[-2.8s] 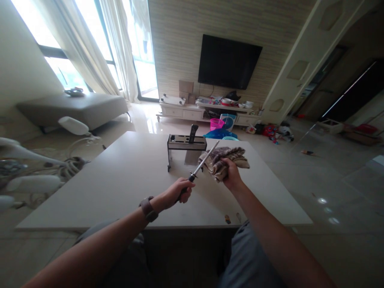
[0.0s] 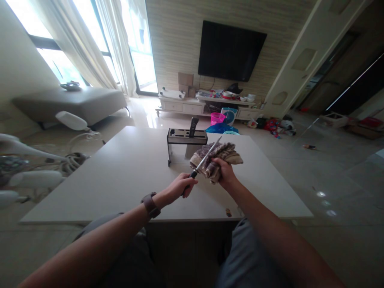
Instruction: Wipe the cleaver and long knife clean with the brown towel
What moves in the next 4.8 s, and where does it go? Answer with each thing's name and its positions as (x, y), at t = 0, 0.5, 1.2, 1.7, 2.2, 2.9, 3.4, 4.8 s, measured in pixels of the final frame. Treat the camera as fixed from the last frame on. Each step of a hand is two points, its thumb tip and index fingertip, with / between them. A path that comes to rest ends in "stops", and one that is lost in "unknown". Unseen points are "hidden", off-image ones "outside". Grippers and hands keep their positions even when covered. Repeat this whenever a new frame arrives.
steel sharpening rod with black handle: (202, 162) (204, 167) (209, 171) (205, 163) (205, 167) (205, 165) (206, 165) (208, 168)
brown towel: (215, 160) (206, 164) (236, 150) (217, 158) (208, 164) (208, 162) (209, 162) hidden
left hand: (198, 181)/(190, 188) (199, 184)/(190, 192) (202, 189)/(190, 196) (194, 183)/(188, 185) (199, 184)/(196, 187) (197, 179)/(192, 184) (197, 182)/(193, 185) (198, 183)/(192, 188)
right hand: (208, 161)/(211, 159) (201, 168)/(204, 165) (232, 150)/(236, 149) (212, 159)/(213, 157) (203, 167)/(206, 164) stops

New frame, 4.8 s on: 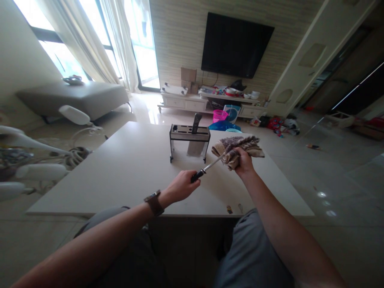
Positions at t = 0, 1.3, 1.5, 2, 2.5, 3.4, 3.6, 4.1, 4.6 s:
steel sharpening rod with black handle: (211, 165) (206, 162) (208, 162) (213, 168) (204, 159) (212, 166) (214, 169) (206, 160) (204, 166)
brown towel: hidden (211, 161) (214, 157) (243, 148) (223, 155) (240, 148) (248, 148) (218, 156) (209, 162)
left hand: (200, 180)/(195, 185) (199, 180)/(195, 183) (200, 181)/(195, 183) (203, 183)/(198, 188) (200, 178)/(195, 182) (202, 183)/(197, 187) (203, 185)/(198, 189) (207, 183)/(197, 183) (206, 187)/(199, 186)

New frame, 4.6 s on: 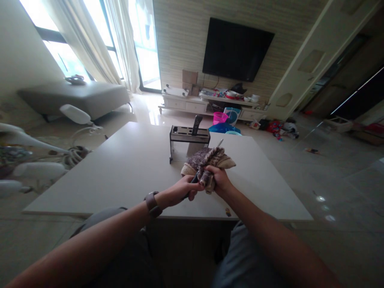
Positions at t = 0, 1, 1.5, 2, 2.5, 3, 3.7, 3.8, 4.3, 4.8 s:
steel sharpening rod with black handle: (203, 168) (208, 167) (206, 167) (209, 169) (181, 144) (178, 148) (171, 146) (177, 147) (202, 152) (241, 149)
brown towel: (208, 164) (209, 162) (210, 162) (217, 157) (224, 153) (203, 167) (192, 171) (193, 174) (194, 185) (197, 181)
left hand: (205, 189)/(198, 188) (205, 190)/(195, 190) (199, 187)/(194, 188) (202, 187)/(191, 190) (190, 159)/(186, 165) (190, 157)/(192, 161) (191, 166)/(187, 167) (194, 169)/(189, 172) (194, 179)/(198, 180) (198, 176)/(191, 166)

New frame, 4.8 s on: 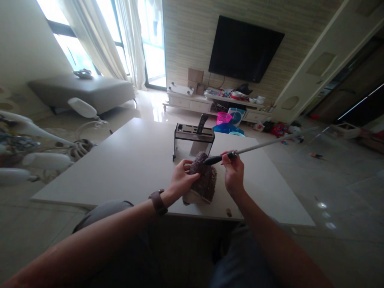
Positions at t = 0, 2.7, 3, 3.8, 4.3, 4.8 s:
steel sharpening rod with black handle: (247, 150) (188, 159) (194, 158) (186, 159) (182, 163) (190, 155)
brown towel: (201, 179) (174, 152) (192, 167) (172, 151) (160, 142) (176, 154)
left hand: (202, 174)/(195, 164) (167, 137)/(178, 138) (190, 152)/(197, 159) unknown
right hand: (222, 155)/(222, 156) (194, 174)/(196, 178) (195, 171)/(195, 176) (193, 174)/(193, 178) (194, 177)/(193, 181) (198, 170)/(196, 175)

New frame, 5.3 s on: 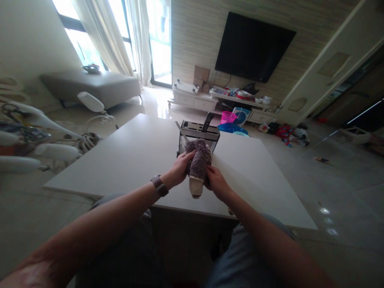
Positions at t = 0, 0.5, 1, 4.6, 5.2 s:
brown towel: (197, 164) (175, 139) hidden (189, 153) (195, 162)
left hand: (197, 151)/(198, 153) (170, 127)/(178, 127) unknown

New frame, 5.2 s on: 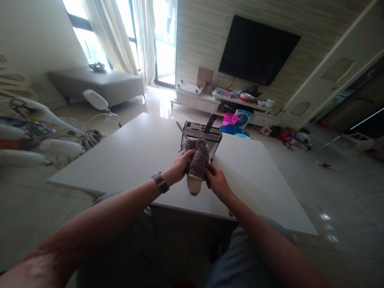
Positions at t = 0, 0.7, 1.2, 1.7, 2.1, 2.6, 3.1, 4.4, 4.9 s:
steel sharpening rod with black handle: (197, 154) (191, 159) (194, 156) (198, 152) (196, 151) (192, 155) (188, 158) (194, 152) (192, 157)
brown towel: (196, 162) (171, 139) (183, 148) (200, 168) (197, 162) hidden hidden (191, 156) (175, 143)
left hand: (197, 149)/(197, 152) (169, 128)/(175, 126) (180, 135)/(188, 138) (202, 155)/(202, 157) (197, 148)/(196, 151) unknown
right hand: (202, 167)/(202, 171) (200, 175)/(203, 176) (202, 172)/(204, 172) (204, 169)/(205, 168) (204, 169)/(204, 167) (201, 172)/(203, 171) (202, 172)/(197, 178) (202, 169)/(205, 171) (201, 173)/(203, 173)

